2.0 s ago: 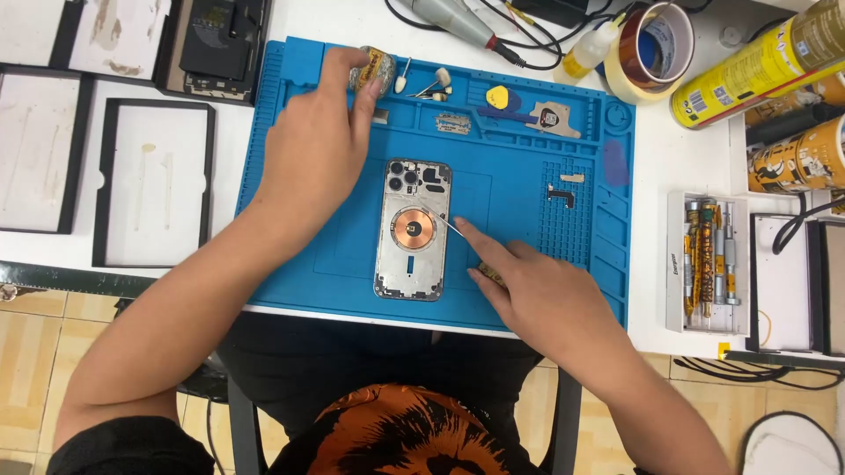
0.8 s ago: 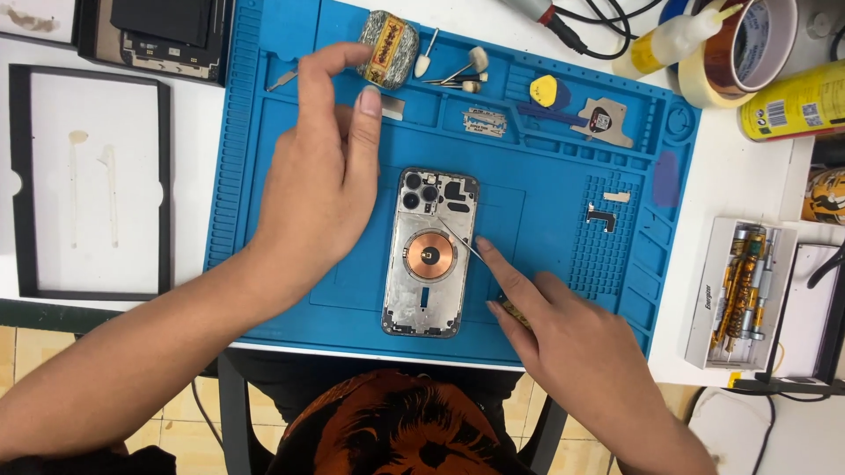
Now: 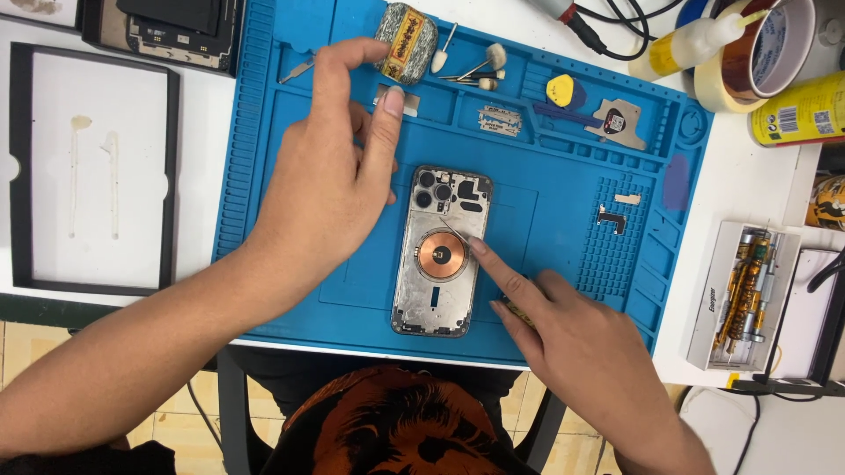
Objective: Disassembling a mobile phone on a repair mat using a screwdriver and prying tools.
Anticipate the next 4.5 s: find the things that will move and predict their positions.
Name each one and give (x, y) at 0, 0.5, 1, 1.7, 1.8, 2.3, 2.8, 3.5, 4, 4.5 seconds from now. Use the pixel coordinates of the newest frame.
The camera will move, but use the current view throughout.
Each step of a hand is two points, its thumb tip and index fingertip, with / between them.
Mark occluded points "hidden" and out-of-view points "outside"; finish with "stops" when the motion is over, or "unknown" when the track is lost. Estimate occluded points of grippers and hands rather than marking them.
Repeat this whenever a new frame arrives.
screwdriver with black and yellow handle: (504, 298) (503, 298) (502, 300) (500, 300) (500, 300) (497, 297) (493, 296) (517, 300) outside hidden
left hand: (400, 102)/(386, 54) (403, 106)/(389, 58) (401, 106)/(387, 58) (404, 108)/(378, 104) (405, 106)/(376, 108) (414, 119)/(379, 117) (414, 122)/(380, 119) (464, 233)/(459, 200) outside outside
right hand: (496, 316)/(477, 244) (496, 315)/(478, 244) (494, 318)/(474, 249) (492, 318)/(473, 244) (492, 318)/(473, 244) (487, 315)/(467, 240) (485, 313)/(465, 240) (500, 325)/(488, 248) outside/(502, 426) unknown

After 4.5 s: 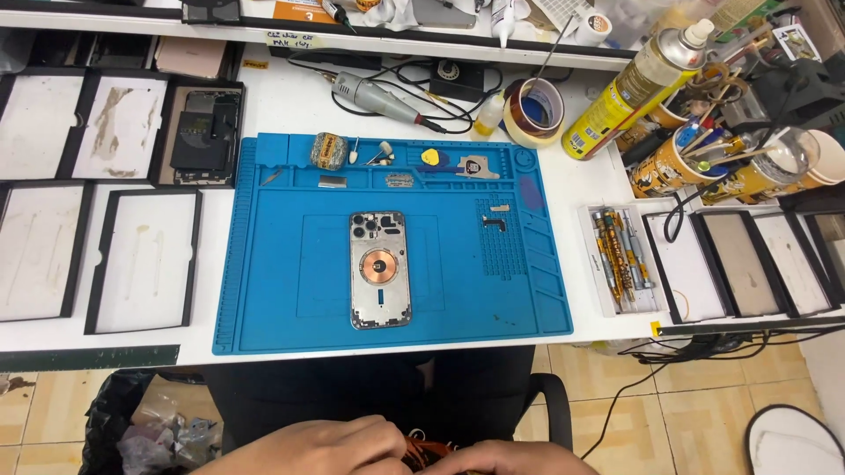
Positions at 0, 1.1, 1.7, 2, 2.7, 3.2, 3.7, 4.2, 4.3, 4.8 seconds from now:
screwdriver with black and yellow handle: hidden outside (601, 400) (571, 368) hidden hidden (463, 412) (407, 450) (413, 440) (414, 372)
left hand: outside outside (197, 453)/(197, 444) outside (198, 469)/(206, 448) (205, 459)/(214, 442) outside (360, 438)/(353, 411) (369, 412)/(355, 400) (349, 345)/(345, 352)

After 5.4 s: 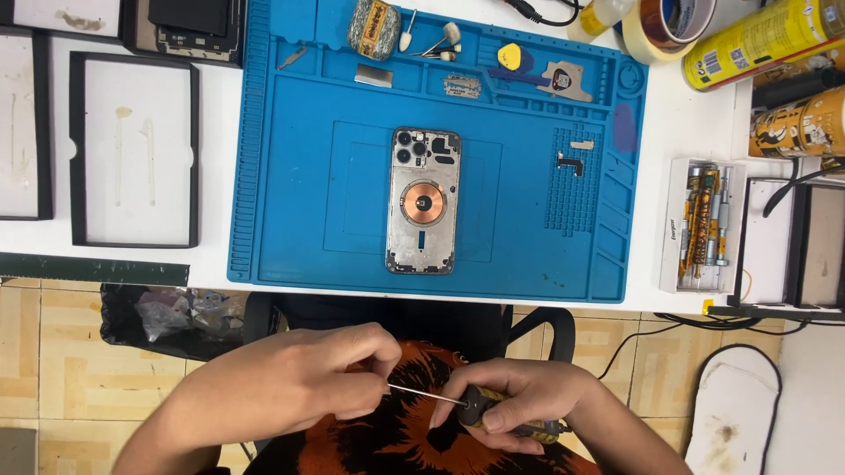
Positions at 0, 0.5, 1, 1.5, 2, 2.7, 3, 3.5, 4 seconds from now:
screwdriver with black and yellow handle: (471, 405) (491, 290) (454, 232) (452, 234) (450, 233) (448, 228) (448, 226) stops
left hand: (354, 389)/(354, 396) (281, 307)/(297, 292) (325, 249)/(369, 203) (324, 245)/(368, 201) (325, 249)/(372, 202) stops
right hand: (486, 421)/(437, 421) (480, 313)/(467, 248) (442, 252)/(436, 184) (441, 252)/(434, 184) (436, 253)/(430, 183) (433, 248)/(419, 182) (434, 244)/(419, 181) (441, 245)/(419, 181) (436, 239)/(418, 177)

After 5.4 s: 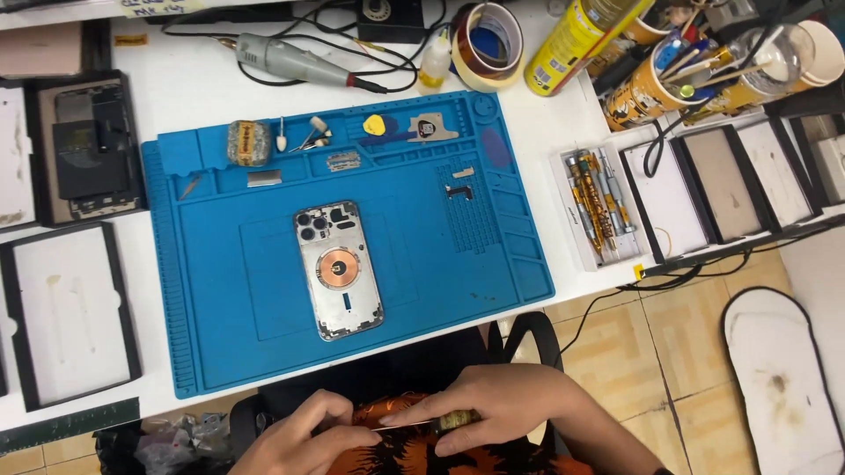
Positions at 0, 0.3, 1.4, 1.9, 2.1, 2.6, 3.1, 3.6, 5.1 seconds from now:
screwdriver with black and yellow handle: (437, 422) (431, 437) (443, 446) (430, 327) (419, 306) (413, 286) (383, 297) (365, 273) (372, 282)
left hand: (362, 464)/(382, 432) (365, 459)/(374, 463) unknown
right hand: (440, 446)/(386, 418) (447, 448)/(387, 438) (459, 451)/(397, 446) (433, 354)/(386, 308) (424, 331)/(379, 287) (412, 307)/(369, 276) (385, 318)/(342, 272) (368, 293)/(325, 252) (378, 298)/(334, 262)

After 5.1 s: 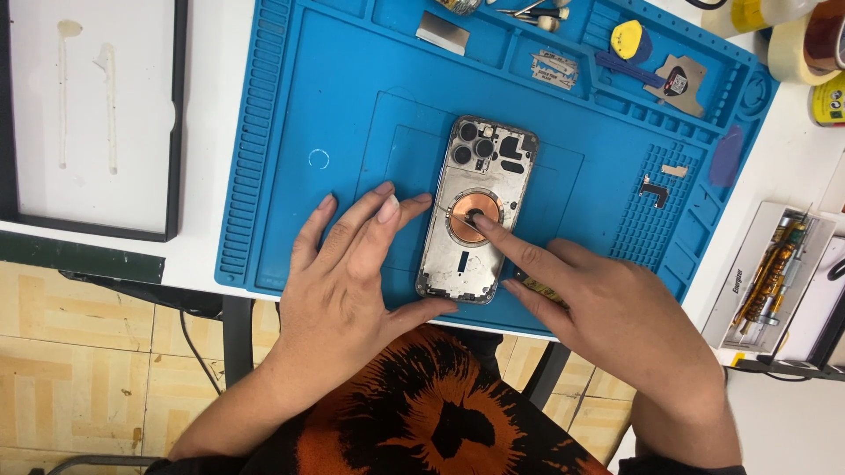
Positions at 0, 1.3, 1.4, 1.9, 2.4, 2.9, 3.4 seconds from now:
screwdriver with black and yellow handle: (523, 277) (489, 310) (489, 311) (489, 310) (496, 328) (505, 351) outside
left hand: (463, 299)/(396, 212) (457, 301)/(393, 213) (457, 299)/(393, 214) (456, 303)/(392, 216) (463, 324)/(393, 236) (458, 361)/(404, 292) outside
right hand: (515, 295)/(486, 223) (473, 332)/(471, 248) (472, 331)/(471, 247) (472, 335)/(469, 248) (478, 349)/(467, 263) (488, 381)/(477, 285) outside/(459, 466)

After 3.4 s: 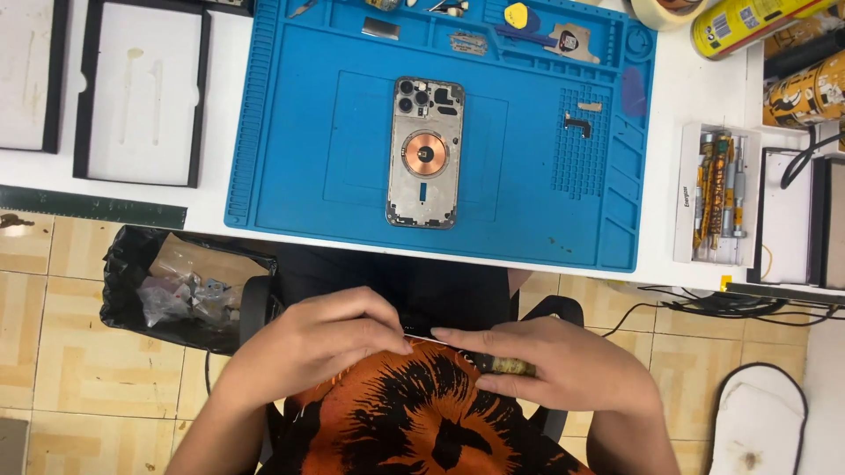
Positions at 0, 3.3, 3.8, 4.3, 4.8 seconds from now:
screwdriver with black and yellow handle: (481, 360) (486, 252) (487, 247) (494, 251) (474, 410)
right hand: (473, 385)/(431, 333) (476, 270)/(454, 211) (475, 265)/(456, 203) (479, 281)/(464, 212) (465, 421)/(428, 364)

